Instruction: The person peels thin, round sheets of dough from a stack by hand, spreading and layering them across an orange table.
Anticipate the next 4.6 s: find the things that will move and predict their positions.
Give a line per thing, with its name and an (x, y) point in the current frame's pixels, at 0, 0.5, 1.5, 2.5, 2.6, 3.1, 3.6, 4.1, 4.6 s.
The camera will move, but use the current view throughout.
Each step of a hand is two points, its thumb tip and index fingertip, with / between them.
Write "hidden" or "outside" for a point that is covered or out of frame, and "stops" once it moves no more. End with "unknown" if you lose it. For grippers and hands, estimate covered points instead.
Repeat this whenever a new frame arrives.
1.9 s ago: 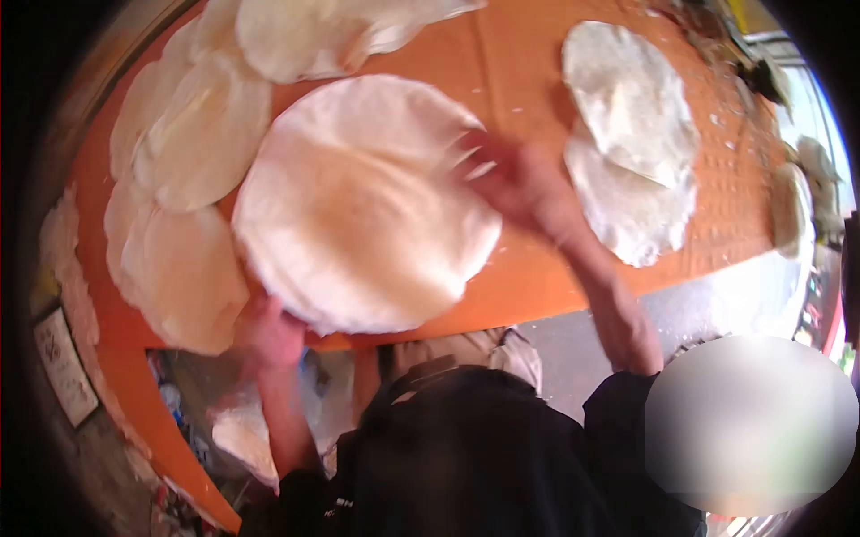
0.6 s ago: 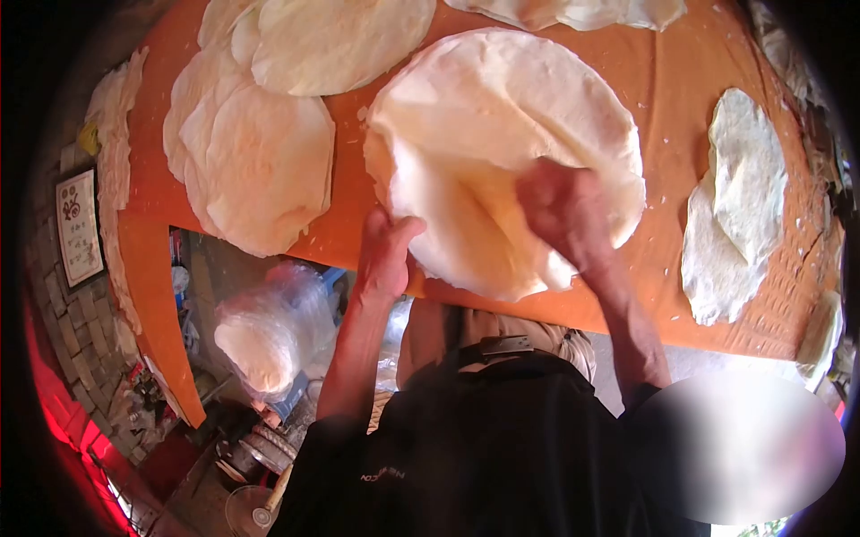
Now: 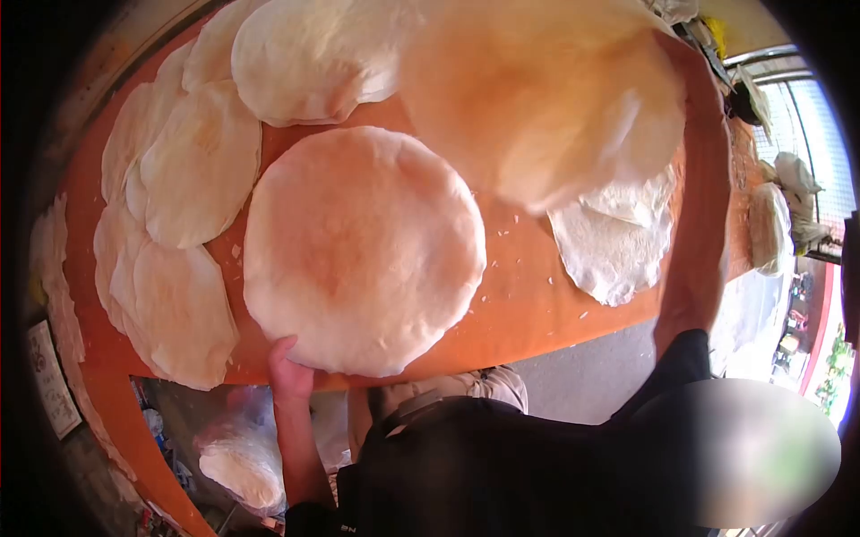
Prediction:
stack of round dough sheets: (364, 250) (354, 252) (353, 262) (329, 272) (328, 273) (334, 269) (348, 263) (359, 250) (360, 249)
thin round dough sheet: (537, 94) (572, 77) hidden hidden hidden hidden hidden hidden hidden
thin round dough sheet: (364, 247) (354, 247) (426, 137) (548, 133) stops
thin round dough sheet: hidden hidden (352, 258) (351, 244) (351, 244) (351, 245) (351, 234) (591, 115) outside
left hand: (289, 337)/(293, 317) (290, 339)/(287, 308) (304, 338)/(297, 314) (297, 332)/(292, 299) (297, 335)/(293, 302) (301, 335)/(294, 311) (308, 349)/(297, 322) (310, 352)/(302, 319) (310, 357)/(299, 323)
right hand: (663, 42)/(644, 42) (388, 279)/(376, 241) (539, 46)/(515, 58) (341, 338)/(337, 317) (343, 323)/(341, 314) (341, 305)/(349, 307) (340, 295)/(347, 294) (704, 67)/(685, 55) outside

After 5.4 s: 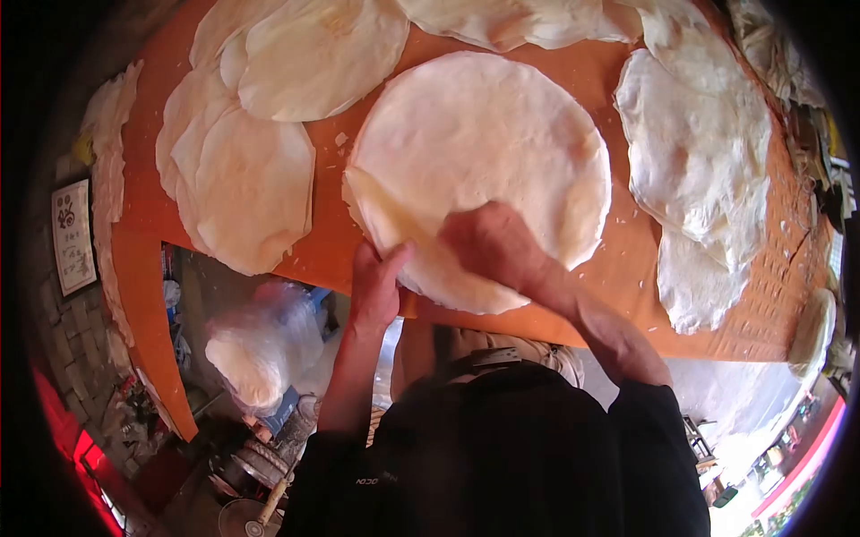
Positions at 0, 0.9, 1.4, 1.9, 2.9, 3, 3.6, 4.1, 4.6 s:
stack of round dough sheets: (477, 181) (491, 189) (487, 184) (482, 184) (468, 193) (481, 184) (513, 184) (488, 183) (487, 183)
thin round dough sheet: (480, 172) (723, 285) (716, 280) stops
thin round dough sheet: hidden (493, 187) (490, 177) (484, 178) (554, 152) (681, 137) (774, 233) stops
left hand: (403, 246)/(400, 218) (388, 259)/(396, 229) (419, 251)/(417, 219) (416, 245)/(401, 208) (399, 259)/(402, 235) (397, 258)/(400, 232) (408, 259)/(404, 218) (425, 248)/(416, 219) (424, 236)/(416, 212)
right hand: (455, 243)/(456, 227) (685, 341)/(679, 336) (464, 276)/(469, 250) (469, 255)/(468, 256) (638, 184)/(631, 175) (783, 203)/(774, 201) (624, 246)/(628, 211) (474, 236)/(477, 235) (461, 269)/(468, 248)

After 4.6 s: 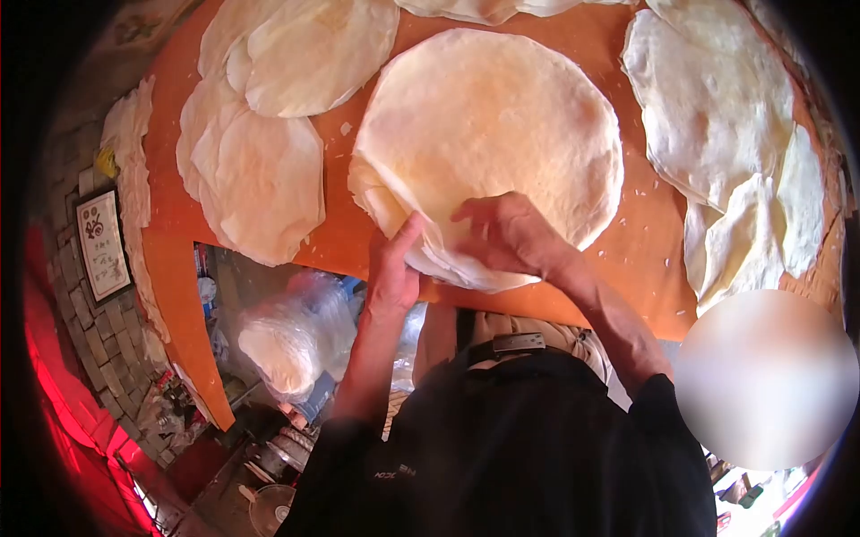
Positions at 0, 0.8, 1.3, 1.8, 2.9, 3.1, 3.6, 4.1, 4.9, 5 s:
stack of round dough sheets: (486, 158) (484, 155) (476, 171) (492, 160) (496, 165) (509, 158) stops
thin round dough sheet: (489, 152) (488, 148) (528, 95) (793, 108) (778, 111) stops
thin round dough sheet: hidden hidden (463, 185) (463, 185) (494, 158) (511, 164) (769, 167) (696, 247) (692, 230) (690, 232)
left hand: (416, 216)/(411, 193) (417, 224)/(411, 200) (414, 246)/(403, 213) (410, 245)/(407, 219) (386, 234)/(388, 216) (391, 225)/(339, 195) (768, 65)/(756, 42) (645, 232)/(655, 242) (652, 245)/(660, 248) (637, 259)/(645, 257)
right hand: (455, 249)/(465, 227) (451, 234)/(451, 214) (650, 99)/(629, 84) unknown

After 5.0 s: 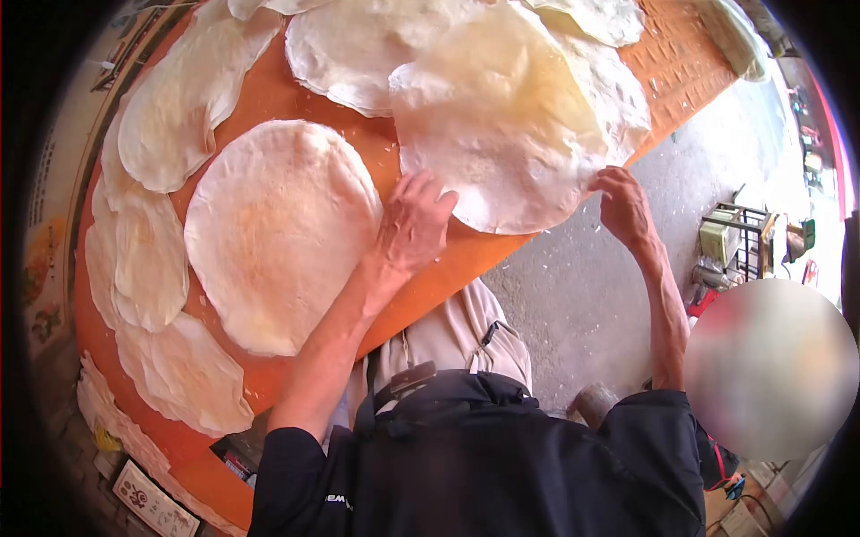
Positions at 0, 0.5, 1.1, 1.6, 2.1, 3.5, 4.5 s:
stack of round dough sheets: (282, 236) (282, 236) (282, 236) (280, 249) (255, 266) (282, 264) (285, 239)
thin round dough sheet: (500, 121) (514, 123) (515, 126) (523, 120) stops
thin round dough sheet: (282, 234) (282, 234) (282, 234) (271, 253) (235, 283) (240, 217) (639, 30)
left hand: (438, 207)/(446, 197) (447, 226)/(453, 207) (360, 308)/(355, 289) (251, 362)/(261, 346) (236, 350)/(239, 332) (267, 343)/(249, 323) (267, 342)/(261, 321)
right hand: (608, 189)/(597, 179) (588, 92)/(583, 94) (556, 121)/(566, 97) (351, 202)/(372, 168) (273, 364)/(247, 328) (289, 132)/(293, 138) (721, 78)/(719, 78)

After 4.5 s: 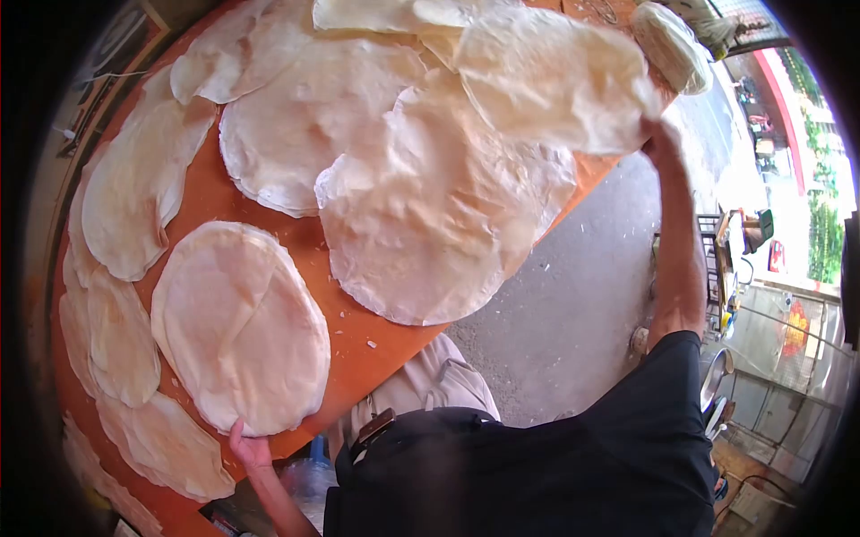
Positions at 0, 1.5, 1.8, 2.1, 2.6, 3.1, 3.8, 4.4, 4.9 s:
stack of round dough sheets: (242, 329) (240, 371) (240, 372) (238, 375) (221, 398) (212, 414) (214, 411) (237, 402) (246, 394)
thin round dough sheet: (554, 81) hidden hidden (476, 141) stops
thin round dough sheet: (242, 325) (193, 254) (191, 214) (298, 180) (266, 214) (206, 323) stops
thin round dough sheet: hidden (240, 368) (240, 368) (240, 368) (225, 387) (215, 396) (215, 398) (199, 395) (112, 301)
left hand: (237, 422)/(230, 402) (234, 458)/(229, 437) (242, 463)/(236, 441) (247, 460)/(242, 436) (242, 470)/(226, 445) (228, 467)/(211, 441) (231, 463)/(216, 443) (258, 467)/(241, 449) (270, 472)/(253, 451)
right hand: (642, 112)/(640, 112) (99, 183)/(104, 188) unknown

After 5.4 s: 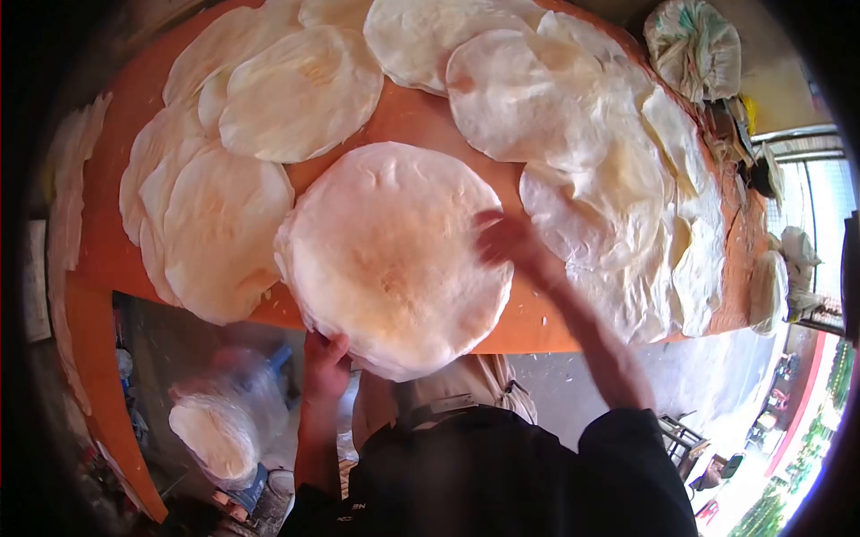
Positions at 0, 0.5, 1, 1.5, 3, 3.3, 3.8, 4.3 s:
thin round dough sheet: (395, 255) (393, 253) (412, 243) (656, 157) (620, 148) (620, 148) hidden hidden
thin round dough sheet: hidden hidden hidden (394, 261) (397, 245) (401, 234) (550, 110) (571, 199)
left hand: (343, 339)/(334, 296) (355, 321)/(333, 280) (337, 335)/(330, 303) (329, 353)/(325, 329) (345, 306)/(331, 282) (341, 316)/(321, 292) (322, 330)/(314, 307) (323, 332)/(314, 303)
right hand: (489, 248)/(476, 223) (382, 317)/(382, 310) (470, 220)/(474, 212) (711, 109)/(700, 106) (385, 274)/(386, 266) (374, 264)/(369, 271) (628, 74)/(609, 65) (636, 182)/(624, 170)

